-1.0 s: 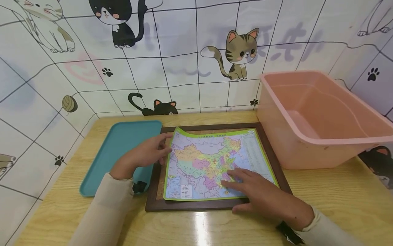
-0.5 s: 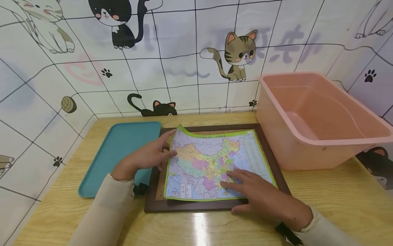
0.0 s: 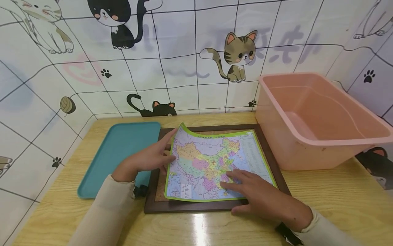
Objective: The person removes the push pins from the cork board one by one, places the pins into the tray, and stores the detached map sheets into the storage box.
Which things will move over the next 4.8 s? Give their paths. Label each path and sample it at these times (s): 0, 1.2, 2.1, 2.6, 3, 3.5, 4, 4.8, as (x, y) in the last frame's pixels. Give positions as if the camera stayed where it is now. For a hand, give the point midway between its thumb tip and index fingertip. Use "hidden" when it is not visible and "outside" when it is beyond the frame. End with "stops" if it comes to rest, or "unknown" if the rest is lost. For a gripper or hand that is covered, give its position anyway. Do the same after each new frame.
green-bordered map sheet of China: (216, 165) (216, 162) (214, 161) (214, 158) (210, 150) (211, 136) (209, 129) (211, 124)
left hand: (180, 142) (176, 136) (174, 133) (172, 131) (169, 128) (164, 124) (160, 121) (159, 120)
right hand: (228, 198) (284, 151) (307, 146) (306, 146) (307, 144) stops

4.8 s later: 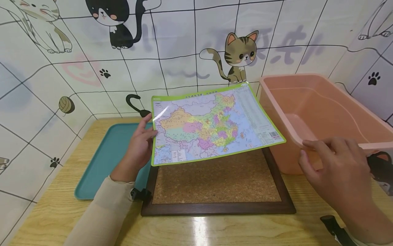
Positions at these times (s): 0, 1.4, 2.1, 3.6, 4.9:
green-bordered map sheet of China: (211, 126) (222, 127) (232, 124) (260, 109) (279, 106)
left hand: (157, 121) (165, 121) (176, 120) (209, 100) (237, 95)

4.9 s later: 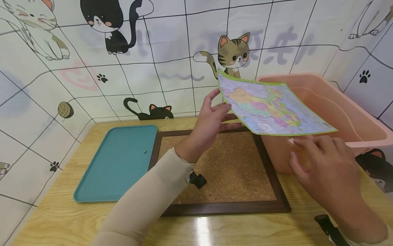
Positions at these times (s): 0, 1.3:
green-bordered map sheet of China: (269, 106) (282, 112)
left hand: (229, 96) (259, 91)

